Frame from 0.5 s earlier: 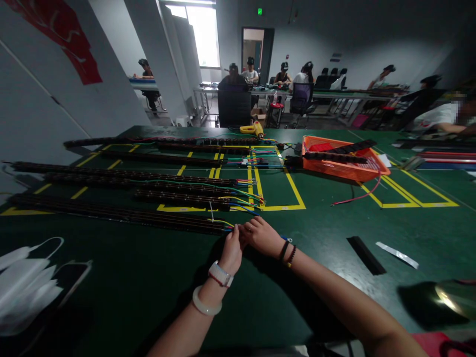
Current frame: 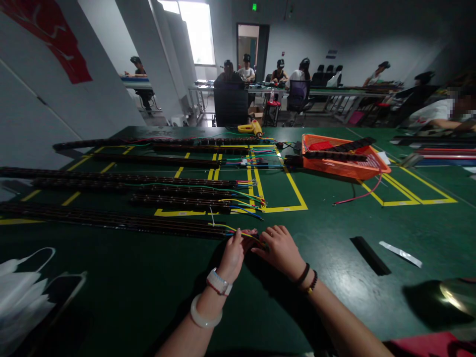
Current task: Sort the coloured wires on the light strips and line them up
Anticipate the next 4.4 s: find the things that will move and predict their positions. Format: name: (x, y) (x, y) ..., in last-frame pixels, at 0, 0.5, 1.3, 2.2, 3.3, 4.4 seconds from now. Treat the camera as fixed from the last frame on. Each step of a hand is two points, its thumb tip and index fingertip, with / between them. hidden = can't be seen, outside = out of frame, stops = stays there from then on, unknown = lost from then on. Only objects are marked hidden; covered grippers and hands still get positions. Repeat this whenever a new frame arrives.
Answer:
left hand: (241, 227)/(248, 231) (239, 227)/(248, 233) (241, 230)/(248, 237) (241, 231)/(247, 239) (248, 235)/(253, 245) (167, 234)/(175, 225)
right hand: (254, 247)/(263, 242) (260, 242)/(264, 246) (261, 231)/(270, 233) (258, 235)/(264, 246) (268, 250)/(278, 262) (235, 242)/(239, 226)

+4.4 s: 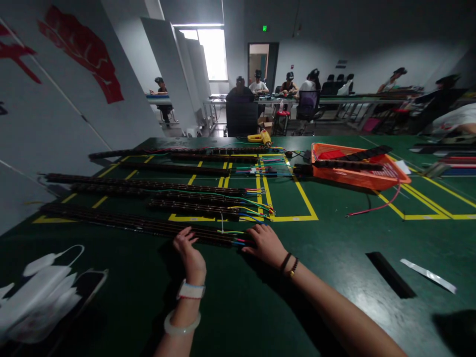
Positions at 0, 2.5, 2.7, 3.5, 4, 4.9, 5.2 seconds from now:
long black light strip bundle with a long blue lead: (140, 225) (140, 215) (148, 213) stops
long black light strip bundle with short coloured wires: (143, 184) (143, 184) (143, 184) (147, 181) (135, 194) (131, 227) (130, 233)
left hand: (181, 238)/(187, 230) (189, 215)/(173, 206) (191, 214)/(173, 207) (153, 188)/(171, 181) (127, 196)/(136, 192) (140, 247)/(148, 240) (175, 259)/(179, 254)
right hand: (244, 250)/(247, 234) (252, 189)/(253, 188) (254, 183)/(254, 182) (239, 178)/(238, 177) (220, 204)/(221, 203) (252, 241)/(248, 238) (258, 247)/(255, 248)

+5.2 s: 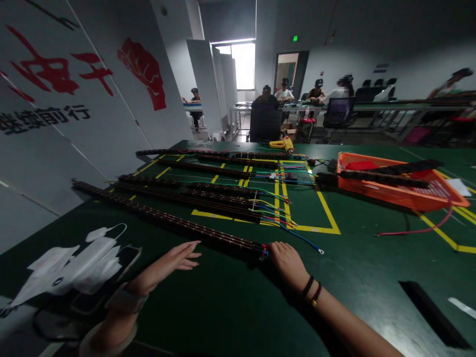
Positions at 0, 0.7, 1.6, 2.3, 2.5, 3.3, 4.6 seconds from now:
left hand: (196, 247)/(200, 243) (302, 278)/(304, 317) (292, 280)/(308, 300) (275, 245)/(279, 251) (274, 246)/(279, 250) (276, 246)/(285, 251) (275, 249)/(286, 252)
right hand: (272, 251)/(269, 251) (272, 260)/(272, 255) (271, 265)/(273, 262) (275, 254)/(277, 257) (277, 257)/(273, 253) (287, 258)/(280, 251) (290, 242)/(296, 252)

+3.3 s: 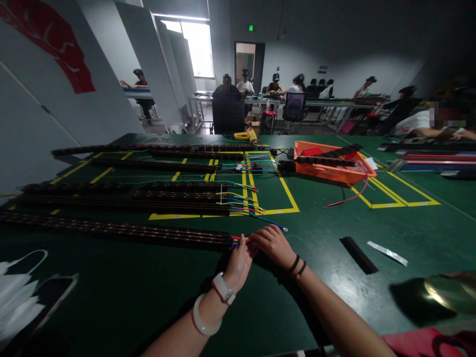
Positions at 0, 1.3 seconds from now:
right hand: (256, 243)/(250, 237) (258, 227)/(264, 235)

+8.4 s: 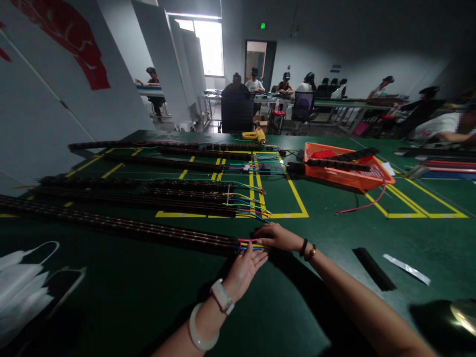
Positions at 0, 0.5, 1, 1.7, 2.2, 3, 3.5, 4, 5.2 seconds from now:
long black light strip bundle with short coloured wires: (123, 224) (125, 221) (133, 219) (131, 220) stops
left hand: (251, 241)/(261, 245) (252, 235)/(261, 242) (254, 234)/(263, 236) (253, 238)/(261, 244) (254, 239)/(263, 240) (270, 253)/(272, 263) (258, 244)/(264, 244) (250, 238)/(255, 238) (251, 237)/(262, 241)
right hand: (258, 242)/(255, 237) (256, 229)/(257, 230) (264, 234)/(270, 234) (260, 232)/(268, 237) (267, 239)/(275, 249) (262, 238)/(269, 229) (254, 240)/(256, 240) (255, 247)/(253, 244) (260, 235)/(261, 237)

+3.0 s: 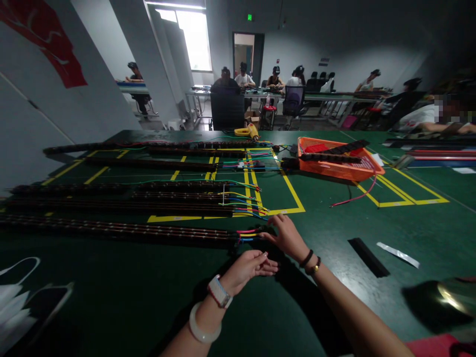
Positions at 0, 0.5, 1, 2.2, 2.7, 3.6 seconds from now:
left hand: (269, 251)/(271, 260) (257, 242)/(263, 242) (249, 237)/(253, 237) (249, 236)/(261, 239) (249, 236)/(260, 239) (251, 238)/(261, 243)
right hand: (260, 236)/(267, 227) (252, 239)/(254, 238) (254, 245)/(251, 243) (258, 233)/(259, 235) (260, 231)/(264, 230) (260, 232)/(267, 237)

